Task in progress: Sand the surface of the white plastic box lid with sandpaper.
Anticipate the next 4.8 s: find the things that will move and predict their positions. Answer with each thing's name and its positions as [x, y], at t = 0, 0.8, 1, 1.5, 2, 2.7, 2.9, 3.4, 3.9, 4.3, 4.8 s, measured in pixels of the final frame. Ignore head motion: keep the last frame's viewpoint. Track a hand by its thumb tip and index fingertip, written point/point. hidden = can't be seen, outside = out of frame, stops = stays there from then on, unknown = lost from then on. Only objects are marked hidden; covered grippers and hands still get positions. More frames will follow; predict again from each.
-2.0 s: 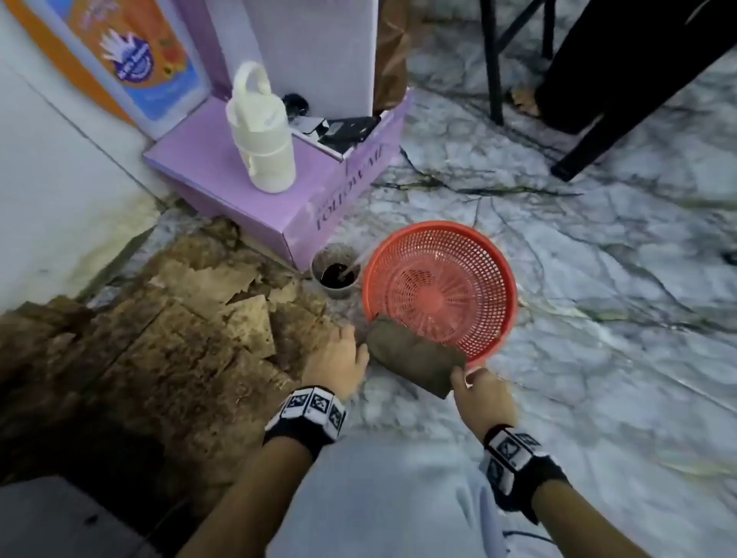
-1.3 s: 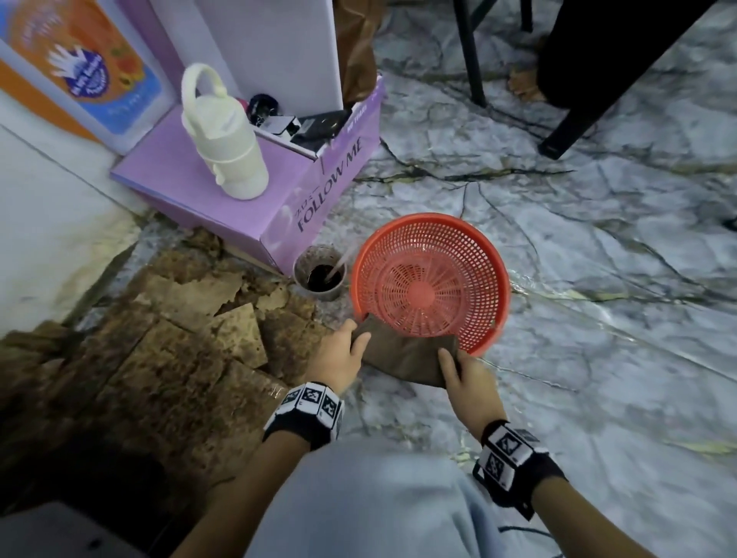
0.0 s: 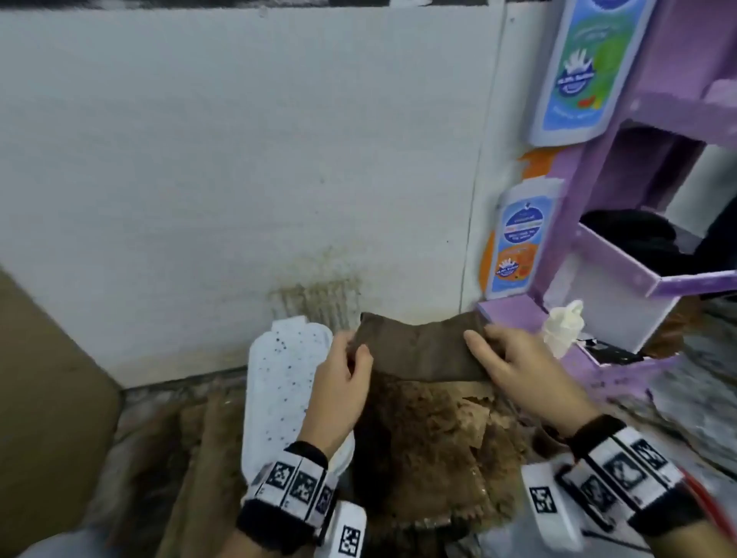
dark brown sandpaper sheet: [419, 347] [315, 416] [320, 416] [304, 407] [308, 384] [313, 408] [312, 384] [309, 346] [316, 409] [312, 353] [316, 369]
left hand: [364, 342]/[371, 342] [290, 369]/[296, 368] [296, 367]/[298, 358] [270, 430]/[244, 390] [291, 474]/[234, 406] stops
right hand: [466, 333]/[483, 365] [326, 455]/[343, 489] [311, 481]/[341, 512] [285, 432]/[292, 390] [291, 395]/[298, 361] [300, 428]/[304, 390] [299, 394]/[302, 359] [297, 358]/[300, 330] [302, 433]/[306, 392] [298, 366]/[303, 335] [303, 381]/[308, 348]

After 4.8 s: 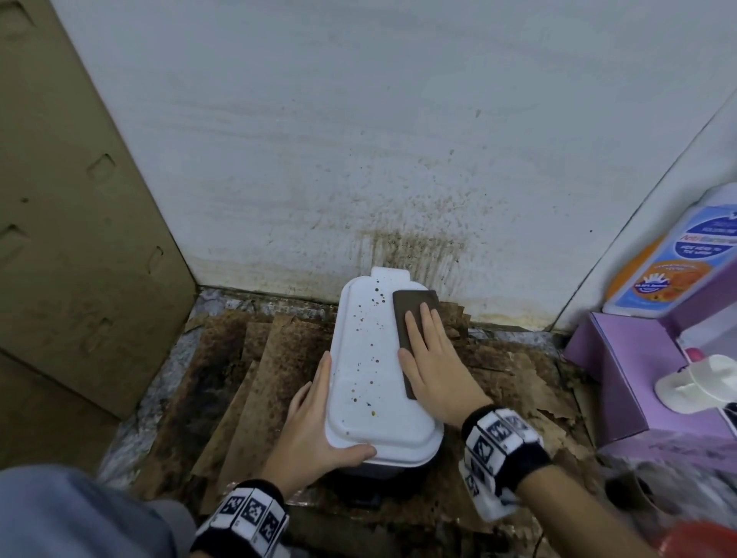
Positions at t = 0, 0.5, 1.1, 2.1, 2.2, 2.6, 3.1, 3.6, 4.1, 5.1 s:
dark brown sandpaper sheet: [418, 339] [423, 391] [422, 311] [429, 327] [427, 317] [419, 358] [414, 325] [416, 317] [416, 383] [414, 397]
right hand: [402, 349]/[412, 312] [405, 409]/[419, 361] [404, 319]/[418, 288] [415, 331]/[424, 300] [415, 322]/[422, 292] [401, 371]/[409, 329] [393, 331]/[404, 299] [401, 326]/[405, 293] [400, 399]/[406, 351] [400, 416]/[404, 368]

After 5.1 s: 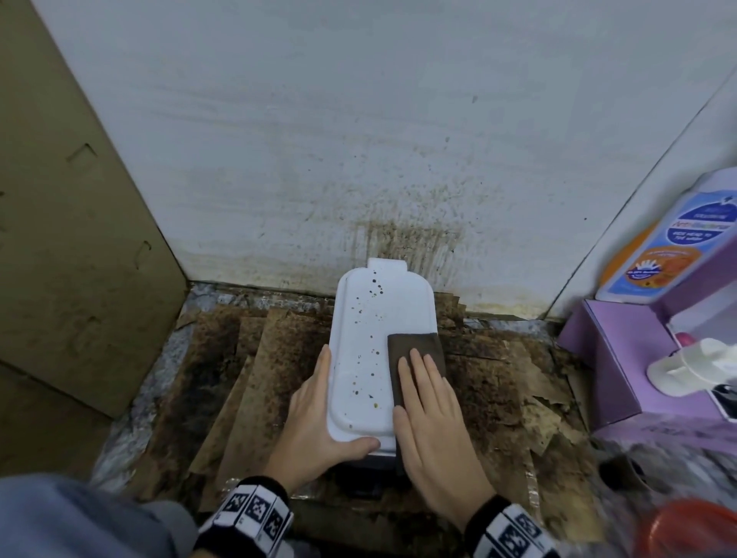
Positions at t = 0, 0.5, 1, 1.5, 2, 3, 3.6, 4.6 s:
dark brown sandpaper sheet: [416, 389] [408, 291] [417, 361] [411, 373] [358, 374] [353, 382] [355, 365] [349, 371]
left hand: [378, 440]/[320, 345] [376, 437]/[319, 344] [377, 440]/[320, 345] [372, 455]/[327, 344] [357, 458]/[311, 349] [390, 380]/[368, 335] [375, 362]/[361, 320] [379, 375]/[359, 326]
right hand: [403, 408]/[405, 360] [397, 297]/[398, 268] [404, 371]/[407, 330] [389, 386]/[401, 348] [329, 383]/[347, 342] [418, 387]/[426, 348] stops

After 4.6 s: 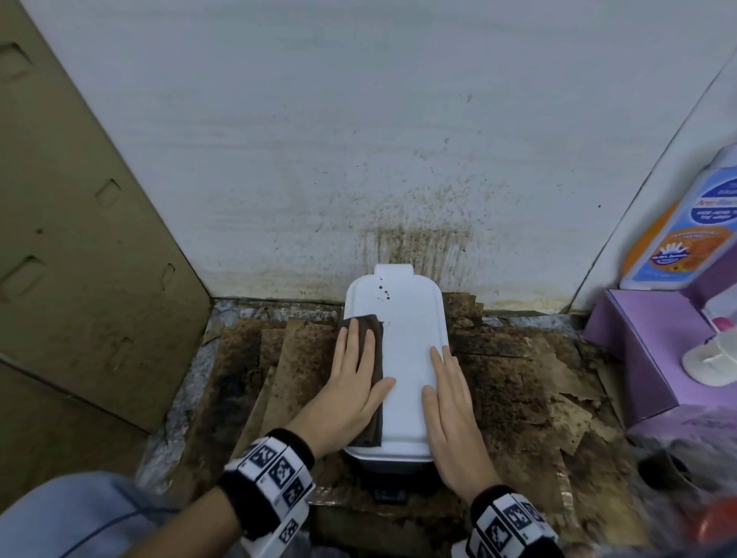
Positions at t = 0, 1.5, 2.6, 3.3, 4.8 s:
dark brown sandpaper sheet: [360, 376] [375, 351] [365, 357] [392, 308] [387, 391]
left hand: [390, 378]/[368, 331] [401, 356]/[393, 313] [396, 361]/[375, 317] [416, 318]/[411, 280] [414, 404]/[403, 359]
right hand: [426, 389]/[433, 349] [426, 384]/[435, 344] [428, 386]/[436, 346] [426, 384]/[436, 345] [437, 391]/[454, 350]

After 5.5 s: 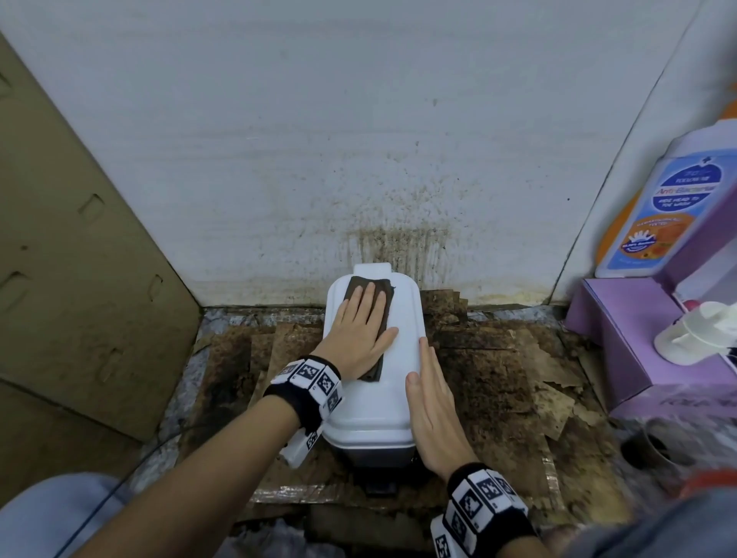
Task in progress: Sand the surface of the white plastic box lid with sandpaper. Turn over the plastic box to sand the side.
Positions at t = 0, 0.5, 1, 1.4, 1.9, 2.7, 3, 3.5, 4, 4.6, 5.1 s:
dark brown sandpaper sheet: [364, 324] [374, 369] [372, 367] [395, 368] [403, 333] [417, 383] [417, 384] [360, 383] [340, 382] [348, 382] [389, 413]
white plastic box with lid: [372, 368] [373, 369] [377, 368] [373, 366] [375, 367] [372, 368] [370, 366] [320, 364] [318, 363] [318, 355] [315, 354]
left hand: [391, 329]/[381, 292] [410, 362]/[389, 325] [335, 366]/[339, 338] [340, 368]/[339, 336] [339, 369]/[338, 336] [339, 370]/[339, 336] [343, 364]/[340, 337] [336, 355]/[320, 320] [308, 355]/[296, 323] [303, 353]/[291, 322] [303, 353]/[290, 322]
right hand: [410, 376]/[423, 338] [418, 369]/[428, 336] [354, 378]/[357, 346] [378, 386]/[391, 349] [389, 347]/[402, 309] [408, 383]/[434, 351] [416, 377]/[432, 351] [365, 383]/[361, 355] [339, 389]/[340, 361] [347, 388]/[353, 362] [386, 410]/[397, 394]

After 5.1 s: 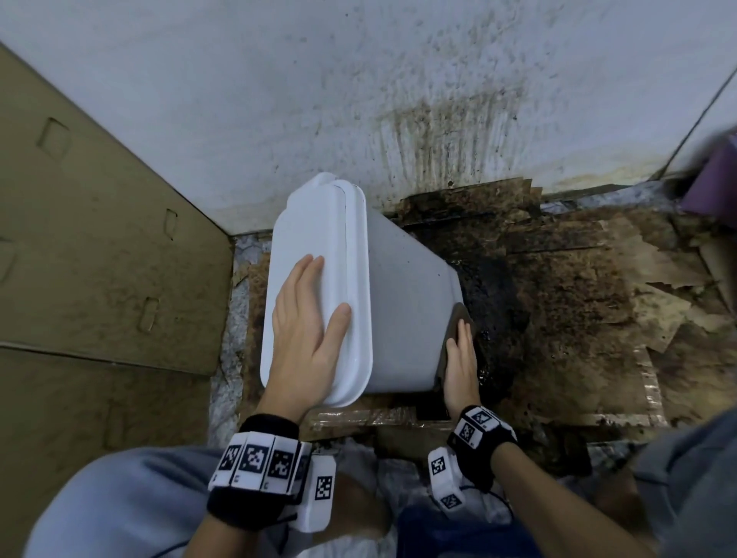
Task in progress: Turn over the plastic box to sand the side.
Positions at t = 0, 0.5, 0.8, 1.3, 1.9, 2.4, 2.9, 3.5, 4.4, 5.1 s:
dark brown sandpaper sheet: [454, 342] [404, 322] [407, 323] [441, 337] [371, 314] [369, 266] [436, 301] [361, 268] [407, 278] [439, 293]
white plastic box with lid: [359, 299] [362, 299] [361, 297] [357, 298] [353, 300] [343, 300] stops
left hand: [343, 303]/[320, 260] [335, 299]/[316, 259] [334, 301]/[315, 260] [327, 303]/[307, 260] [324, 302]/[304, 260] [309, 306]/[291, 264] [308, 308]/[291, 264] [309, 308]/[291, 264] [313, 306]/[296, 262] [313, 308]/[298, 265]
right hand: [451, 339]/[461, 318] [398, 330]/[404, 294] [408, 333]/[408, 298] [431, 336]/[447, 313] [366, 335]/[367, 291] [360, 270]/[368, 233] [429, 292]/[442, 273] [352, 270]/[358, 235] [393, 270]/[408, 247] [430, 287]/[439, 269]

